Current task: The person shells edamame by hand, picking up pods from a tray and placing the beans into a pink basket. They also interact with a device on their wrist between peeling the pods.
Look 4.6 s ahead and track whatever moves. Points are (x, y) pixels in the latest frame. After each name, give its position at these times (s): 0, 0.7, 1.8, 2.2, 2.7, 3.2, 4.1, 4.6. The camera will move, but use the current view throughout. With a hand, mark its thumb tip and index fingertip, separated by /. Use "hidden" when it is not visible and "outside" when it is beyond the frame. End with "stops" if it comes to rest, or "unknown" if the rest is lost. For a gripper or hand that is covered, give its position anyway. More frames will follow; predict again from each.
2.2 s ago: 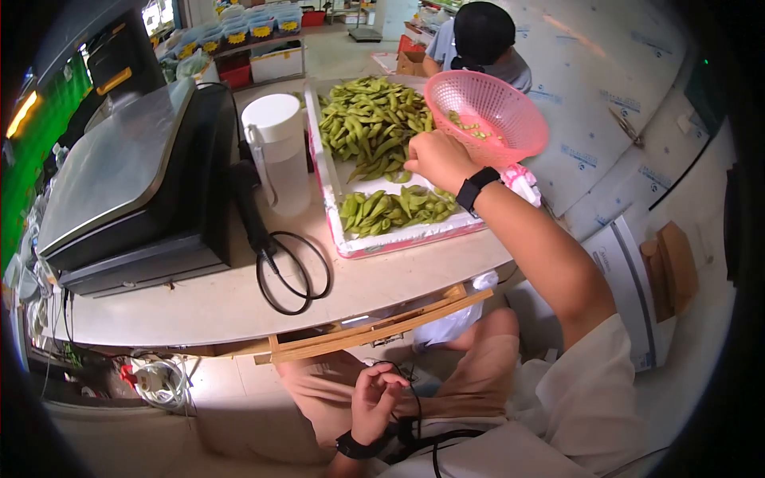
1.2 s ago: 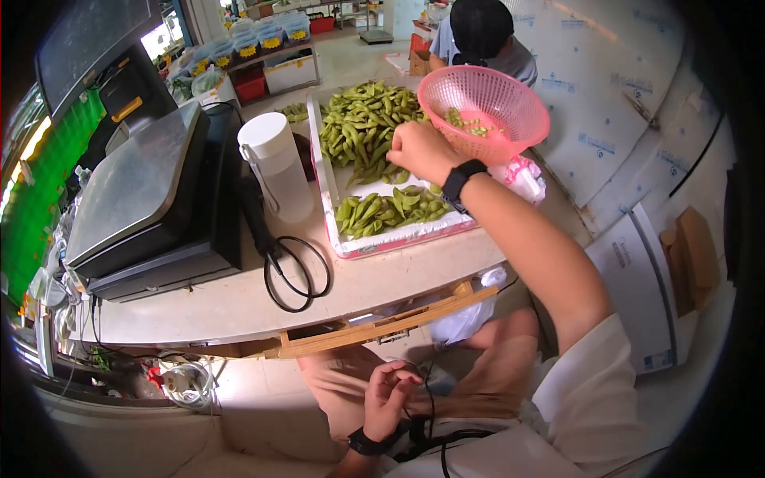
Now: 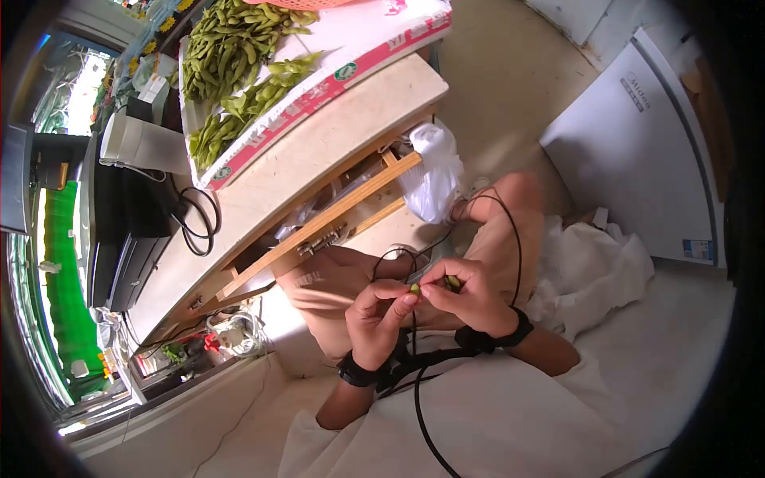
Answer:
green edamame pod: (415, 288) (428, 267) (325, 252) (260, 73) hidden hidden hidden hidden
handful of shelled edamame beans: (453, 282) (467, 255) (348, 230) (287, 44) (251, 34) hidden hidden hidden
left hand: (411, 299)/(406, 292) (422, 273)/(419, 263) (303, 265)/(309, 246) (298, 277)/(309, 262) (288, 282)/(297, 267) stops
right hand: (425, 289)/(425, 287) (441, 269)/(444, 266) (325, 249)/(331, 248) (262, 62)/(277, 71) (235, 61)/(254, 52) (251, 58)/(265, 47) (251, 49)/(273, 34) (218, 62)/(234, 57)

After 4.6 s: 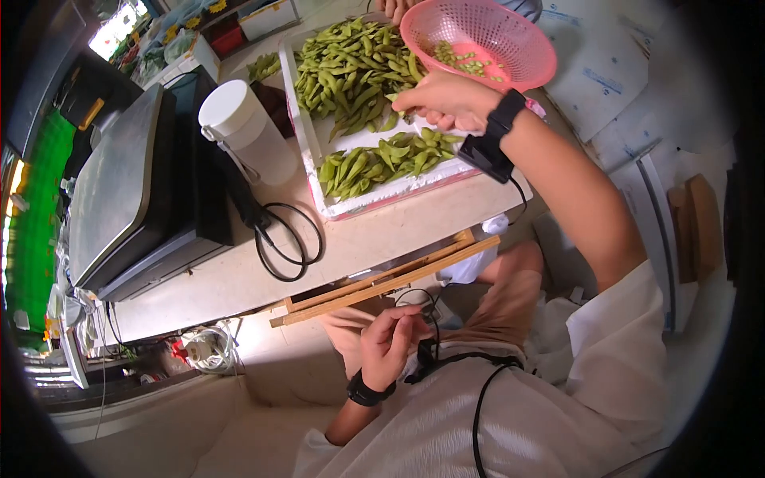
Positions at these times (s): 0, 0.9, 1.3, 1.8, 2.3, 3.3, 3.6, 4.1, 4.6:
green edamame pod: (393, 97) (478, 286) (489, 291) (492, 297) (489, 287) (479, 286) (482, 289) (480, 289) (462, 293)
left hand: (407, 319)/(418, 309) (474, 308)/(473, 296) (475, 314)/(473, 302) (474, 321)/(469, 313) (470, 328)/(471, 305) (464, 326)/(462, 309) (466, 328)/(464, 307) (473, 324)/(462, 311) (461, 325)/(457, 311)
right hand: (396, 105)/(416, 111) (488, 300)/(484, 297) (483, 305)/(484, 302) (487, 308)/(486, 301) (484, 299)/(483, 290) (482, 301)/(475, 286) (483, 299)/(477, 288) (488, 293)/(483, 288) (490, 290)/(483, 289)

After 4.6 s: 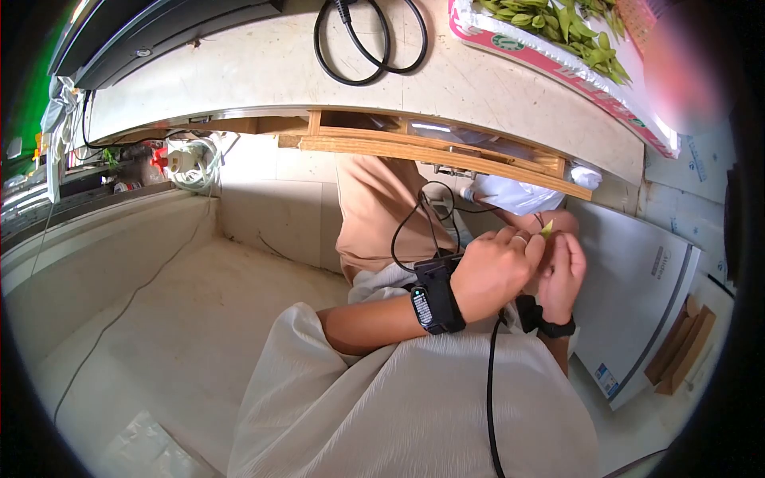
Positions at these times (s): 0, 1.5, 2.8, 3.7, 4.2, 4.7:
right hand: (558, 243)/(551, 237) (470, 327)/(447, 303) (562, 257)/(556, 261) (552, 247)/(550, 235) (553, 251)/(551, 240) (550, 244)/(549, 230)

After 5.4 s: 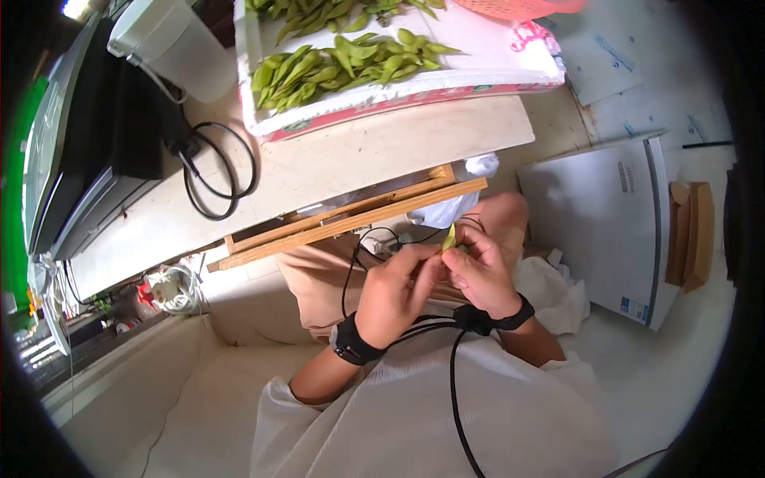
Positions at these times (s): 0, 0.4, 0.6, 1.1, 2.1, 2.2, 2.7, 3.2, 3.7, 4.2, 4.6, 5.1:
green edamame pod: (449, 239) (452, 242) (454, 242) (458, 243) (456, 240) (449, 236) (416, 229) (435, 230) (455, 150) (413, 49) hidden hidden
handful of shelled edamame beans: hidden hidden hidden hidden hidden hidden hidden hidden (506, 158) (445, 17) outside hidden
left hand: (439, 266)/(436, 255) (438, 263)/(438, 250) (443, 262)/(445, 248) (437, 262)/(438, 248) (437, 255)/(438, 237) (432, 253)/(423, 230) (415, 241)/(409, 216) (422, 253)/(424, 234) (409, 269)/(396, 233) (367, 283)/(365, 261) (367, 284)/(369, 266) (364, 287)/(367, 271)
right hand: (450, 247)/(450, 248) (451, 248)/(447, 253) (455, 247)/(444, 249) (452, 255)/(442, 246) (444, 264)/(429, 279) (448, 253)/(429, 269) (433, 268)/(424, 276) (453, 244)/(444, 248) (473, 159)/(479, 167) (420, 36)/(437, 29) outside outside

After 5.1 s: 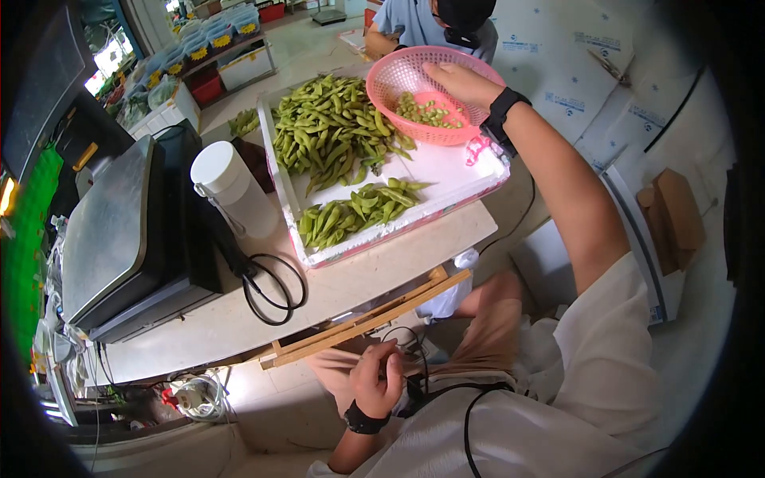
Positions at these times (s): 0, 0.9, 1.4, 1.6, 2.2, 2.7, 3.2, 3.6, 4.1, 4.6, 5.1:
green edamame pod: hidden hidden (420, 259) (422, 317) (383, 342) (367, 343) (396, 348) (414, 342) (422, 336) (421, 334) (417, 341)
green edamame pod: hidden hidden hidden hidden (355, 213) (390, 213) (421, 324) (435, 327) stops
left hand: (393, 354)/(393, 343) (379, 359)/(377, 347) (402, 343)/(399, 326) (414, 331)/(410, 311) (375, 345)/(379, 343) (366, 348)/(368, 345) (423, 333)/(416, 324) (439, 330)/(435, 326) (444, 327)/(440, 323) (445, 330)/(442, 322) (439, 328)/(437, 323)
right hand: (424, 67)/(430, 85) (341, 145)/(341, 135) (432, 268)/(443, 258) (433, 323)/(443, 309) (360, 218)/(365, 212) (384, 213)/(387, 204) (433, 325)/(429, 321) (452, 323)/(448, 325) (462, 318)/(457, 323) (457, 323)/(458, 324) (451, 326)/(455, 325)

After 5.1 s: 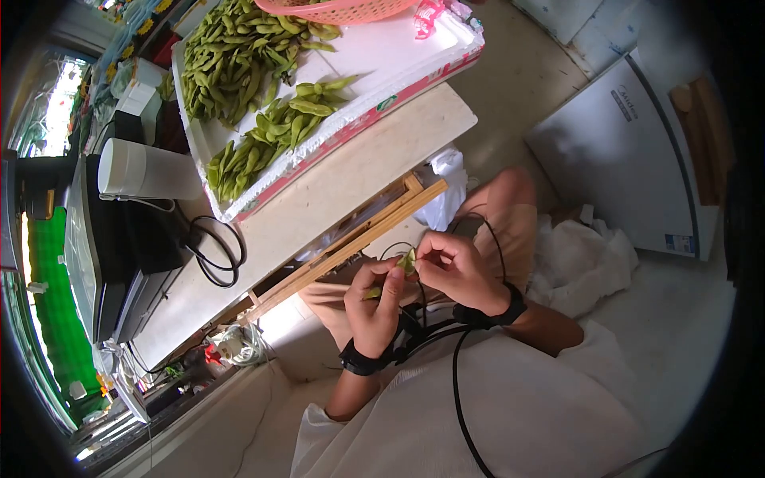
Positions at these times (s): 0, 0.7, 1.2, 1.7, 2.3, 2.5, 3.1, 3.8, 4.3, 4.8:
green edamame pod: (372, 293) (395, 301) (391, 295) (380, 291) (362, 297) (359, 307) (393, 273) (384, 264) (392, 263) (390, 268)
green edamame pod: (408, 261) (412, 267) (410, 265) (407, 264) (346, 93) (336, 106) stops
left hand: (399, 273)/(399, 264) (398, 277)/(399, 260) (400, 277)/(399, 261) (392, 273)/(392, 256) (376, 300)/(380, 277) (372, 305)/(355, 269) (394, 295)/(392, 277) (384, 284)/(378, 281) (398, 282)/(382, 269) (386, 280)/(395, 275)
right hand: (415, 270)/(422, 268) (411, 275)/(407, 265) (410, 271)/(406, 264) (417, 257)/(413, 258) (340, 85)/(349, 83) (337, 134)/(344, 123) (391, 277)/(397, 271) (394, 279)/(393, 279) (402, 271)/(406, 270) (398, 273)/(403, 273)

